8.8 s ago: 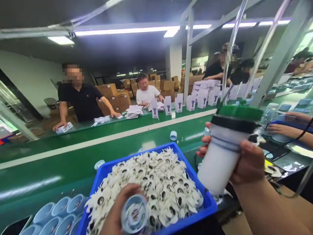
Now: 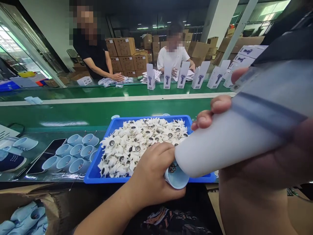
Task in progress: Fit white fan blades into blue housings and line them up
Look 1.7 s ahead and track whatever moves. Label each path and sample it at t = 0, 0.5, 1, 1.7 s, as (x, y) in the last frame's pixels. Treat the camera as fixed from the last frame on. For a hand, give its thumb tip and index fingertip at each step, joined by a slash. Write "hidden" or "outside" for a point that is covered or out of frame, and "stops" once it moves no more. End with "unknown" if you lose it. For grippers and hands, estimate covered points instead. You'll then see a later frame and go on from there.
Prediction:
white cylindrical dispenser with green cap: (254, 121) (247, 131) (224, 152) hidden
light blue fan housing: (177, 174) (167, 171) (103, 162) (103, 168)
left hand: (179, 177)/(182, 164) (168, 181)/(168, 158) (106, 164)/(106, 151) (112, 176)/(108, 158)

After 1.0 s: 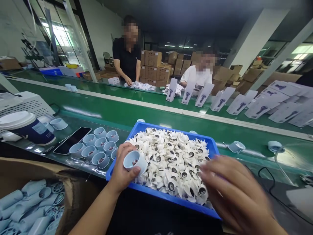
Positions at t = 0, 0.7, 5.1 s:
light blue fan housing: (134, 163) (133, 168) (147, 121)
left hand: (140, 166)/(136, 152) (142, 181)/(137, 160) (111, 160)/(120, 148)
right hand: (188, 167)/(180, 162) (158, 136)/(161, 133) unknown

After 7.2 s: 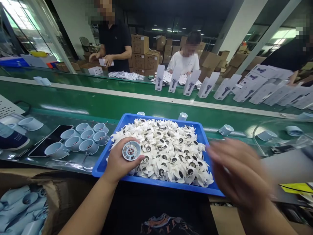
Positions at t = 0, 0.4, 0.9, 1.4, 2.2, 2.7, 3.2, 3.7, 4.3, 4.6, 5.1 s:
white cylindrical dispenser with green cap: (291, 164) (291, 164) (291, 164) (291, 164) hidden hidden hidden (293, 143) (294, 148) (290, 147) (310, 158)
light blue fan housing: (131, 151) (132, 155) (130, 161) (140, 169) (113, 111) (124, 113) stops
light blue fan housing: (100, 129) (100, 129) (100, 129) (100, 129) (100, 129) (99, 129) (71, 95) (170, 166) (190, 190) (171, 173) (125, 144)
white fan blade: hidden hidden (168, 144) (143, 168) (114, 109) (120, 113) (120, 113) (120, 113) hidden hidden hidden
left hand: (144, 154)/(137, 143) (142, 158)/(137, 146) (139, 167)/(136, 149) (145, 171)/(146, 159) (119, 112)/(116, 105) (104, 119)/(98, 121) (85, 102)/(72, 91) (178, 184)/(174, 149) (201, 196)/(202, 178) (176, 184)/(176, 153) (136, 145)/(128, 135)
right hand: (198, 153)/(197, 143) (170, 128)/(173, 126) (161, 138)/(164, 140) (145, 172)/(144, 164) unknown

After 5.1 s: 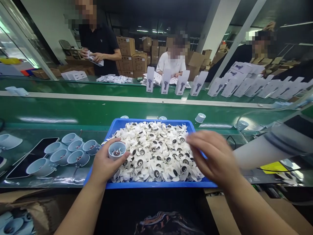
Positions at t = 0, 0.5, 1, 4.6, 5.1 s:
white cylindrical dispenser with green cap: (276, 144) (276, 144) (276, 144) hidden (268, 141)
light blue fan housing: (117, 151) (113, 150) (136, 170) (113, 120) (113, 120)
light blue fan housing: (91, 147) (91, 147) (91, 147) (188, 191) (176, 171)
white fan blade: hidden hidden (162, 161) (114, 119) (114, 119)
left hand: (128, 151)/(120, 141) (122, 153)/(110, 142) (143, 181)/(139, 155) (208, 204)/(194, 186) (183, 182)/(177, 149)

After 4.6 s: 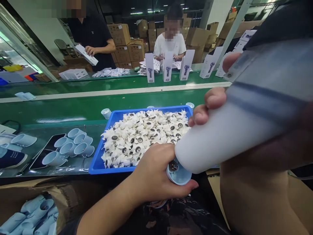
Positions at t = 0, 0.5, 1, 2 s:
white cylindrical dispenser with green cap: hidden (252, 108) (254, 127) (254, 127)
light blue fan housing: (179, 171) (169, 154) (112, 137) hidden
left hand: (195, 181)/(183, 166) (176, 164)/(169, 133) (125, 137)/(114, 125) unknown

